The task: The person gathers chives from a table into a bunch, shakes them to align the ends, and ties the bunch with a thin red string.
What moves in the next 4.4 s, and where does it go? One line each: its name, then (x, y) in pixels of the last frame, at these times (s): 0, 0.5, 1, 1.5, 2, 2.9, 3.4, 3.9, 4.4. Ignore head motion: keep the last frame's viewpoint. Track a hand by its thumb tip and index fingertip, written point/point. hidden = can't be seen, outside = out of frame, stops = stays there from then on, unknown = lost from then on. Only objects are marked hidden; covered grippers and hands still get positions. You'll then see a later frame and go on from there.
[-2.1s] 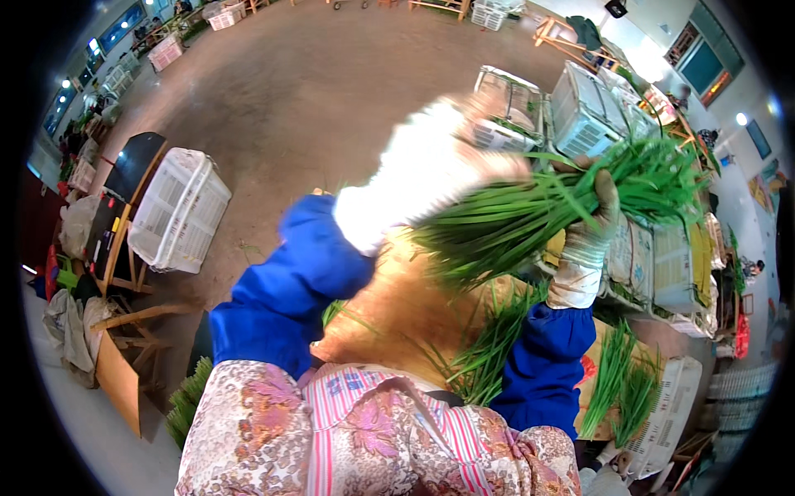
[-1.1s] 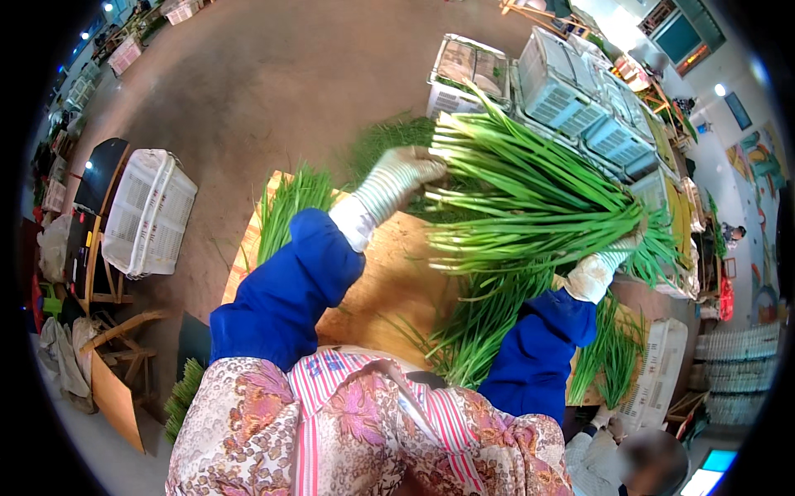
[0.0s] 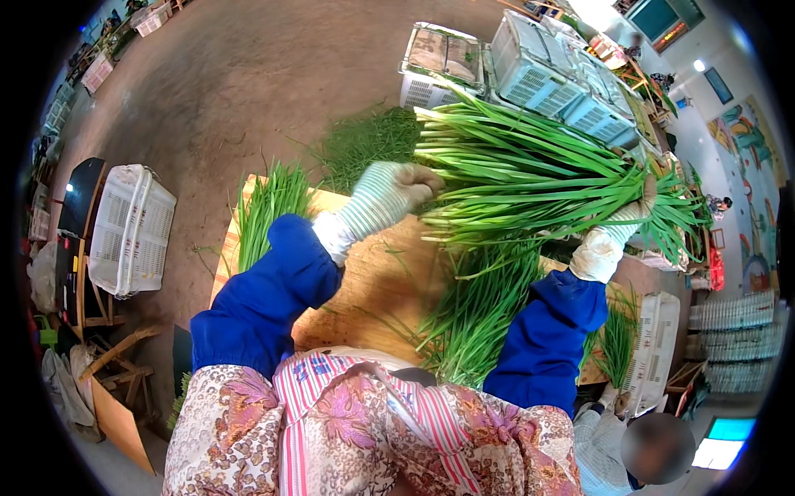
bunch of green chives: (553, 180) (556, 178) (561, 175) (559, 173) (561, 174) (572, 151) (579, 165) (577, 173) (602, 181)
left hand: (423, 186)/(427, 180) (452, 214)/(444, 213) (432, 189)/(438, 186) (441, 184)/(448, 183) (466, 226)/(466, 219) (477, 199)/(479, 214) (474, 194)/(469, 177) (464, 198)/(460, 189) (401, 138)/(392, 134)
right hand: (654, 180)/(632, 158) (658, 177)/(639, 154) (662, 169)/(644, 151) (661, 167)/(641, 148) (654, 162)/(636, 144) (657, 137)/(645, 120) (675, 158)/(662, 139) (665, 155)/(648, 142) (698, 188)/(685, 168)

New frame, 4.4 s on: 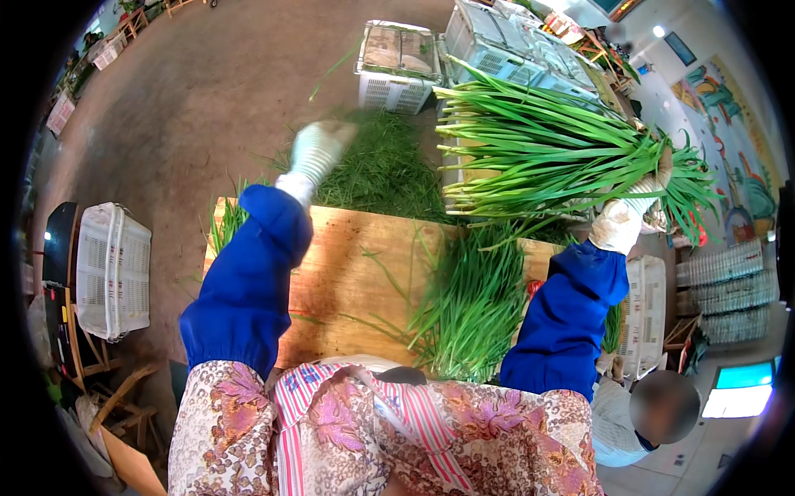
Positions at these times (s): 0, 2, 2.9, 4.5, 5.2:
bunch of green chives: (565, 155) (558, 166) (530, 197) (498, 113) (310, 120)
left hand: (357, 141)/(348, 138) (363, 198)/(363, 197) (371, 177)/(367, 169) (506, 139)/(503, 71) (221, 56)/(242, 45)
right hand: (666, 150)/(650, 132) (660, 176)/(645, 158) (623, 185)/(610, 177) (533, 69)/(501, 61) (515, 130)/(492, 101)

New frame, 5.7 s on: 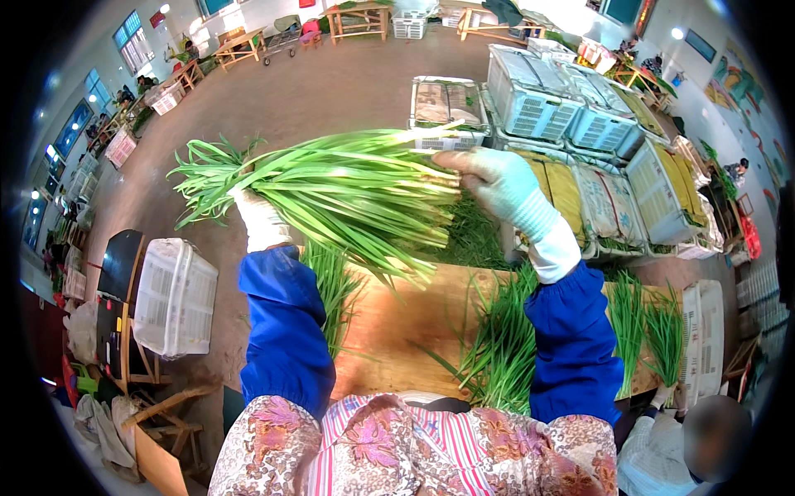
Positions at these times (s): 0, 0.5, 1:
bunch of green chives: (323, 186) (310, 198) (315, 195)
left hand: (240, 167)/(258, 154) (232, 187)/(247, 174) (245, 194)/(258, 179)
right hand: (467, 176)/(444, 160) (450, 152)/(446, 147) (419, 190)/(429, 189)

